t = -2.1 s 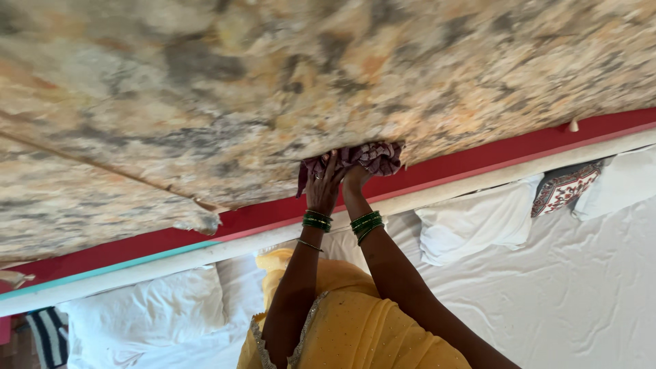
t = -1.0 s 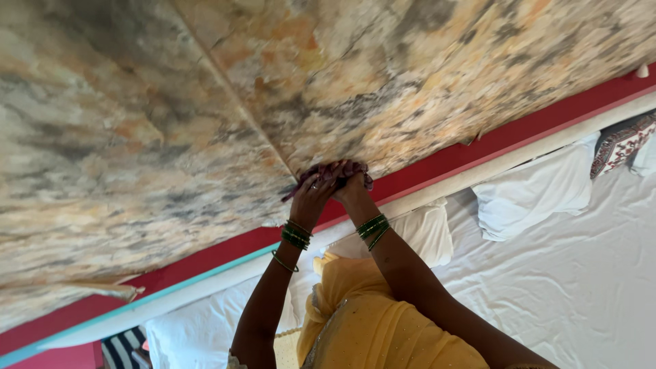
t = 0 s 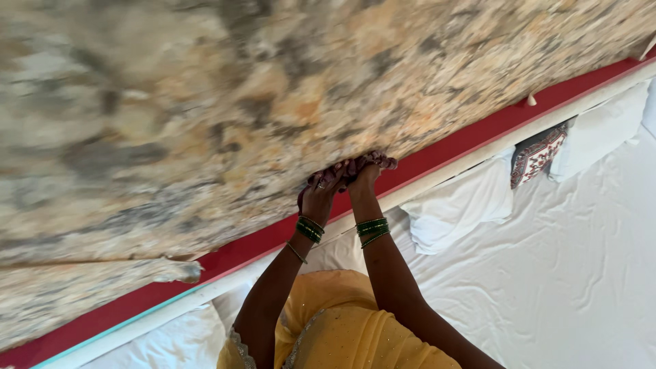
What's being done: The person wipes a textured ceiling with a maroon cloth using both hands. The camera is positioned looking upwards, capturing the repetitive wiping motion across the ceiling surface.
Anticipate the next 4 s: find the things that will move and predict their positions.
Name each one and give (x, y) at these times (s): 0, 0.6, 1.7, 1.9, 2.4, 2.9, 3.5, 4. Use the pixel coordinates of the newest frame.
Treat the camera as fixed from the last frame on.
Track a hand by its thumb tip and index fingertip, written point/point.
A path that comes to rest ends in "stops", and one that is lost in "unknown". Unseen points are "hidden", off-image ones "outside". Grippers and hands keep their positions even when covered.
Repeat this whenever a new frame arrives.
maroon patterned cloth: (351, 168) (356, 180) (220, 216) (217, 215) (270, 187) (306, 169) (299, 176) (325, 177)
left hand: (327, 191)/(344, 178) (337, 199)/(351, 179) (204, 236)/(214, 219) (204, 233)/(215, 217) (253, 212)/(264, 197) (278, 192)/(299, 172) (279, 199)/(296, 185) (304, 200)/(316, 189)
right hand: (376, 156)/(364, 153) (379, 165)/(369, 166) (240, 203)/(231, 206) (238, 203)/(234, 204) (298, 169)/(286, 179) (332, 165)/(325, 158) (321, 168)/(325, 164) (344, 170)/(346, 167)

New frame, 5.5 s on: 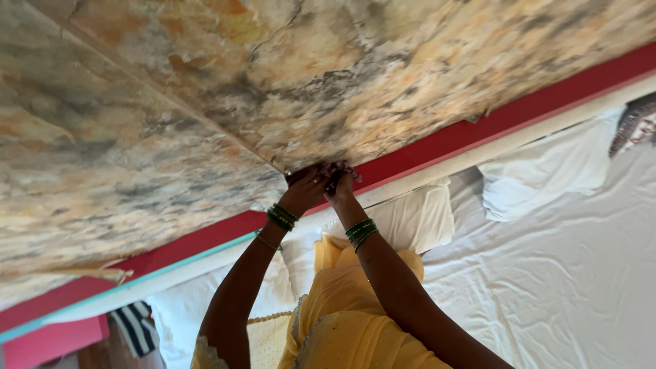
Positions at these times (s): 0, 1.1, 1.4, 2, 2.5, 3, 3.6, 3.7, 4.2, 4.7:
maroon patterned cloth: (328, 174) (377, 60) (434, 78) (423, 152) (413, 161) (349, 174) (325, 154) (319, 140) (328, 111) (367, 154)
left hand: (317, 192)/(327, 176) (372, 128)/(360, 98) (398, 131)/(400, 106) (395, 173)/(415, 154) (388, 181)/(408, 161) (330, 190)/(350, 171) (313, 182)/(314, 160) (311, 172)/(309, 149) (331, 149)/(313, 128) (348, 185)/(355, 172)
right hand: (342, 159)/(341, 163) (366, 59)/(398, 1) (439, 59)/(499, 26) (429, 140)/(441, 132) (437, 149)/(424, 142) (370, 159)/(355, 154) (348, 131)/(331, 133) (343, 118)/(329, 130) (311, 115)/(326, 99) (390, 145)/(388, 143)

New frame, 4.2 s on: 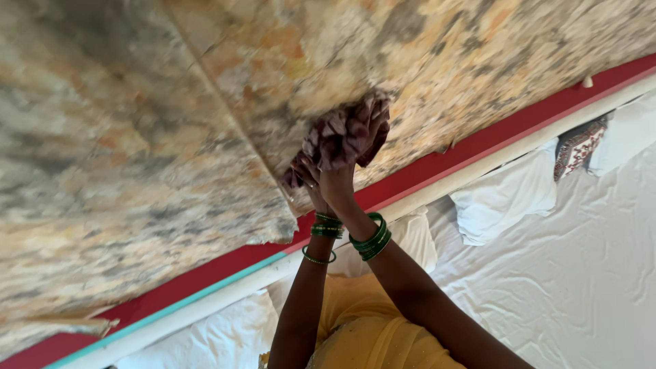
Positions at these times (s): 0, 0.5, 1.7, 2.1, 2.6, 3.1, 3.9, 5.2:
maroon patterned cloth: (341, 137) (370, 177) (373, 182) (341, 178) (324, 141) (400, 96) (550, 26) (418, 88)
left hand: (340, 172)/(325, 154) (355, 205)/(361, 193) (355, 205)/(357, 192) (334, 203)/(332, 186) (334, 177)/(312, 152) (413, 151)/(380, 119) (509, 104)/(498, 77) (443, 132)/(399, 122)
right hand: (332, 140)/(344, 126) (390, 168)/(387, 166) (371, 176)/(384, 159) (340, 175)/(349, 161) (307, 150)/(346, 117) (378, 108)/(411, 56) (566, 27)/outside (409, 110)/(406, 91)

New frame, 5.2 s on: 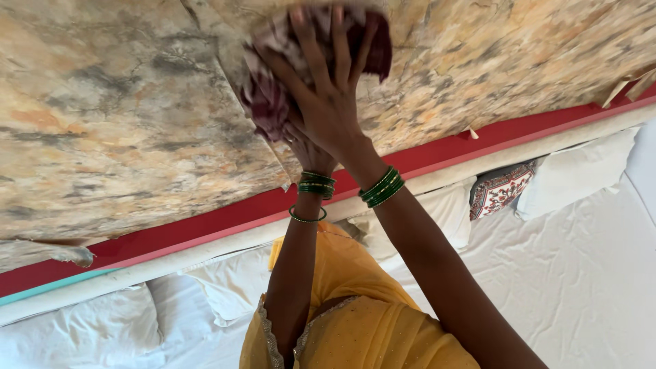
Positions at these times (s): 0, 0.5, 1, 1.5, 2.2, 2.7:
maroon patterned cloth: (308, 64) (321, 128) (339, 96) (340, 153) (317, 179) (372, 146)
left hand: (344, 123)/(298, 101) (333, 160)/(314, 141) (329, 142)/(325, 127) (317, 178)/(328, 158) (304, 196)/(325, 174) (376, 189)/(392, 158)
right hand: (279, 78)/(261, 49) (311, 136)/(304, 118) (328, 91)/(364, 58) (341, 144)/(354, 138) (339, 164)/(327, 159) (422, 127)/(406, 119)

